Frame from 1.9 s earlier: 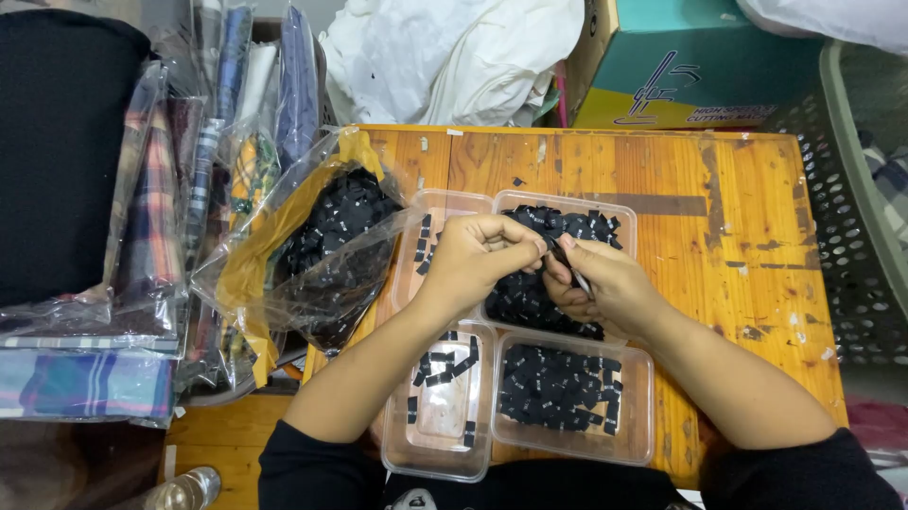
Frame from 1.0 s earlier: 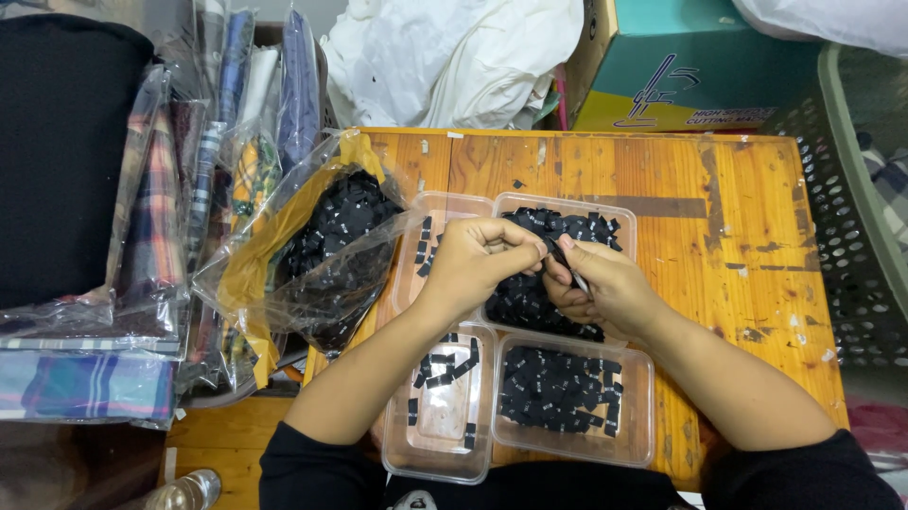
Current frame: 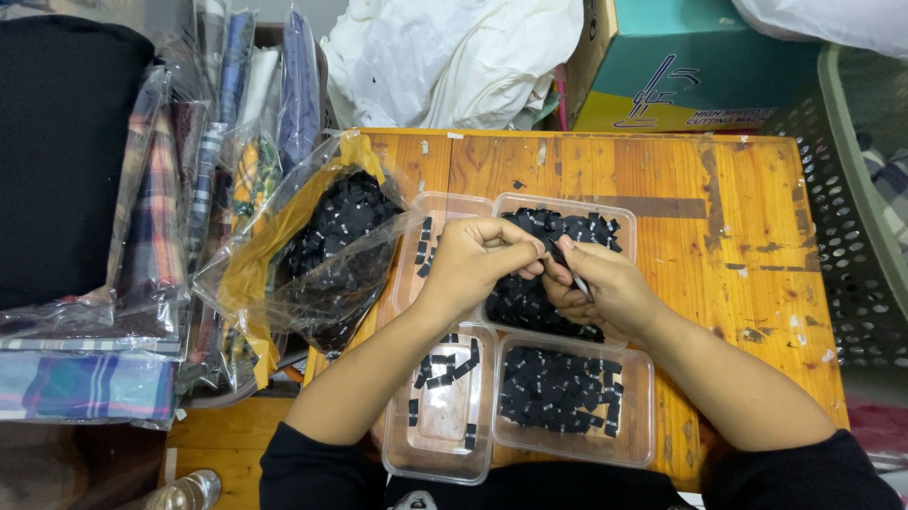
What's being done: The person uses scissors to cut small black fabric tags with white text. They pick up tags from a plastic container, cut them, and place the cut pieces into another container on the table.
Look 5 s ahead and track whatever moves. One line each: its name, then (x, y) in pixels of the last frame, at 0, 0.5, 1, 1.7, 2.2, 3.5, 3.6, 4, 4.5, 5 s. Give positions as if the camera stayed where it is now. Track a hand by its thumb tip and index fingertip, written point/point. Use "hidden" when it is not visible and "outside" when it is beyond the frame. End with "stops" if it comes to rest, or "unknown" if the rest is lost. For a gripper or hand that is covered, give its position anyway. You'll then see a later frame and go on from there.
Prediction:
small black thread snips: (569, 266) (568, 267) (567, 267) (567, 267) (587, 247) (603, 230) (597, 231) (591, 242) (584, 232) (539, 278)
left hand: (538, 251)/(546, 243) (540, 248)/(545, 244) (539, 250)/(544, 246) (539, 254)/(544, 245) (538, 249)/(549, 236) (544, 251)/(544, 242) (546, 253)/(543, 244) (536, 260)/(535, 243) (448, 321)/(463, 317) (455, 321)/(454, 320)
right hand: (565, 231)/(564, 279) (565, 233)/(562, 281) (563, 232)/(563, 282) (561, 232)/(563, 281) (595, 210)/(561, 249) (579, 229)/(571, 231) (572, 234)/(564, 234) (546, 256)/(550, 240) (542, 237)/(542, 233) (523, 287)/(516, 267)

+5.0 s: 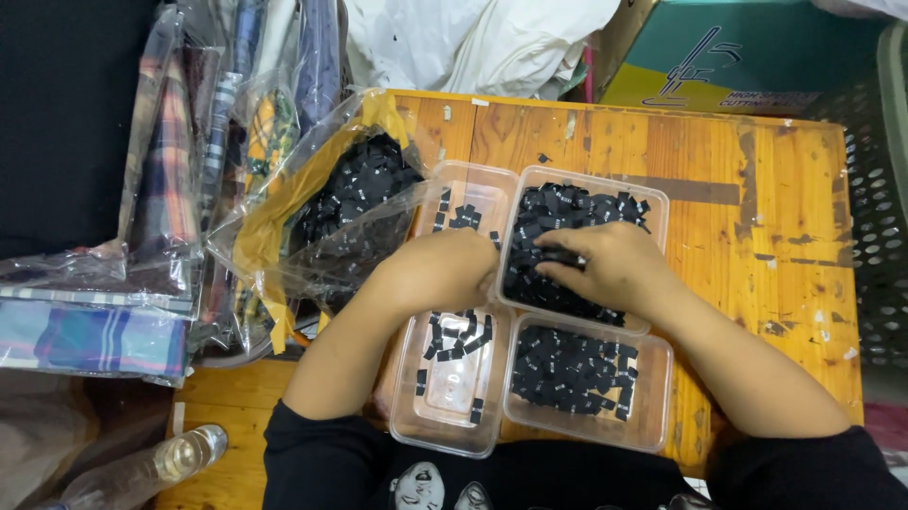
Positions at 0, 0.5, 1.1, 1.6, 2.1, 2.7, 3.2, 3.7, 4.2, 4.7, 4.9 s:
small black thread snips: (566, 256) (587, 240) (595, 224) (591, 235) (629, 201) (615, 226) (614, 220) (636, 230) (652, 210) (655, 203) (661, 200)
left hand: (475, 296)/(473, 295) (541, 261)/(546, 233) (530, 225)/(533, 226) (525, 246)/(524, 241) (533, 256)/(534, 236) (548, 245)/(549, 231) (546, 237)/(547, 228) (565, 219)/(563, 251) (557, 238)/(569, 230) (563, 239)/(574, 240) (558, 239)/(570, 244)
right hand: (547, 266)/(542, 244) (557, 250)/(554, 245) (575, 231)/(580, 211) (582, 246)/(581, 234) (596, 218)/(611, 217) (602, 259)/(619, 232) (591, 215)/(611, 231) (580, 219)/(629, 243) (587, 215)/(642, 237) (586, 225)/(646, 229) (593, 222)/(654, 225)

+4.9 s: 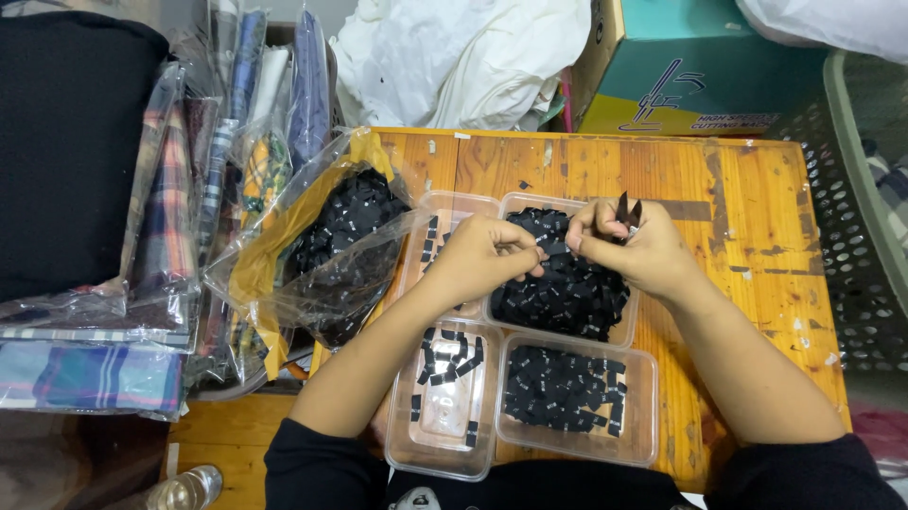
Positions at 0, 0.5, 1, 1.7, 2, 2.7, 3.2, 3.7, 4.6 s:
small black thread snips: (627, 220) (628, 227) (620, 259) (634, 225) (618, 234) (636, 241) (640, 221) (586, 250) (578, 261)
left hand: (535, 259)/(546, 264) (538, 256)/(538, 273) (543, 262)/(532, 282) (515, 237)/(536, 214) (547, 246)/(555, 246) (550, 242)/(554, 247) (554, 254)/(563, 243) (541, 238)/(548, 229) (544, 245)/(551, 233)
right hand: (567, 242)/(622, 242) (569, 247)/(620, 245) (557, 257)/(615, 276) (566, 246)/(619, 245) (553, 251)/(601, 255) (564, 238)/(617, 263) (566, 238)/(628, 246) (585, 224)/(563, 256) (570, 222)/(574, 273)

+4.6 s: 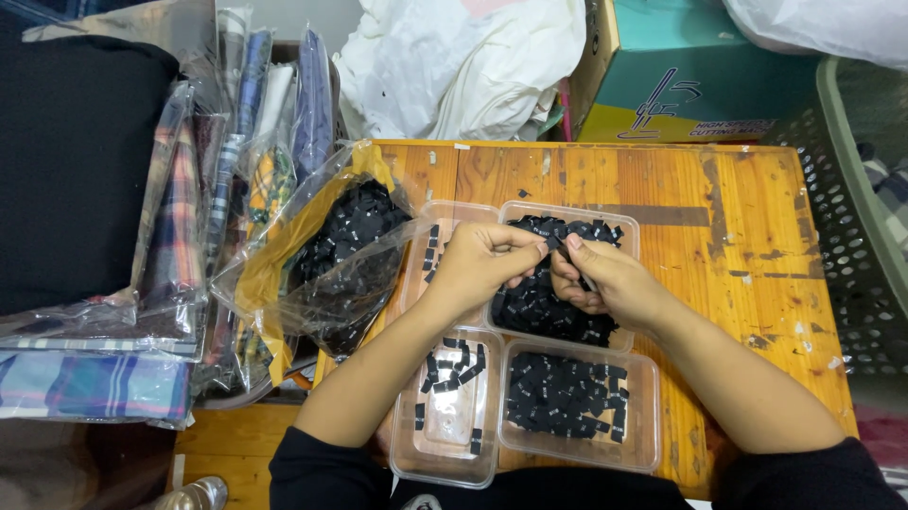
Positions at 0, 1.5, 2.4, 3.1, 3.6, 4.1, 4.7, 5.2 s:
small black thread snips: (575, 266) (575, 268) (614, 224) (608, 229) (601, 231) (602, 234) (597, 246) (609, 228)
left hand: (541, 251)/(548, 240) (539, 254)/(548, 240) (540, 252)/(547, 240) (541, 230)/(541, 225) (542, 235)/(538, 233) (559, 257)/(554, 235) (559, 279)/(556, 267) (549, 262)/(547, 257)
right hand: (566, 229)/(571, 279) (564, 228)/(572, 275) (577, 230)/(575, 225) (569, 234)/(569, 238) (566, 239)/(563, 238) (566, 240)/(564, 240) (550, 260)/(554, 245) (568, 235)/(567, 238)

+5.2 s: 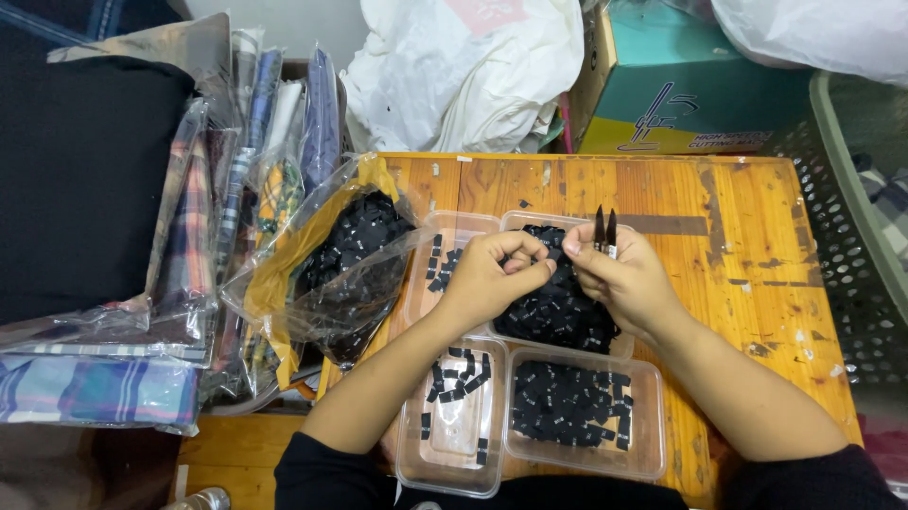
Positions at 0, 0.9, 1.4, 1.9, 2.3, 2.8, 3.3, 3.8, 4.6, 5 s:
small black thread snips: (606, 237) (608, 233) (569, 281) (572, 281) (572, 282) (572, 283) (573, 284) (574, 284) (574, 285) (581, 273)
right hand: (567, 244)/(566, 246) (579, 239)/(571, 249) (567, 246)/(551, 300) (567, 241)/(558, 297) (566, 239)/(560, 298) (566, 239)/(562, 297) (567, 241)/(564, 296) (568, 241)/(566, 297) (567, 241)/(569, 295) (584, 227)/(563, 284)

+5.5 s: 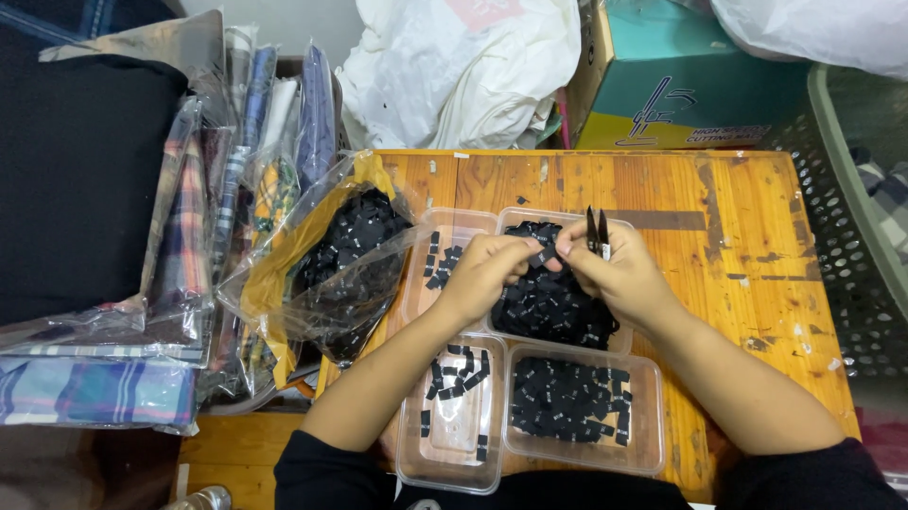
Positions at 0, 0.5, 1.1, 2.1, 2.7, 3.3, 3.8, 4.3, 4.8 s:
small black thread snips: (599, 237) (584, 259) (584, 261) (546, 295) (565, 291) (610, 267) (569, 277) (583, 265) (580, 266)
small black fabric tag: hidden hidden hidden hidden hidden (566, 260) (533, 284) (539, 273) (535, 276)
left hand: (537, 244)/(542, 269) (505, 243)/(525, 205) (502, 213)/(500, 218) (498, 210)/(501, 208) (485, 206)/(505, 209) (538, 270)/(540, 260) (534, 273)/(538, 280) (524, 277)/(533, 277) (520, 279)/(527, 275)
right hand: (560, 248)/(558, 245) (548, 278)/(548, 274) (550, 284)/(545, 278) (537, 303)/(529, 289) (538, 316)/(530, 315) (573, 264)/(570, 256) (529, 284)/(533, 269) (550, 263)/(543, 265) (546, 263)/(542, 264)

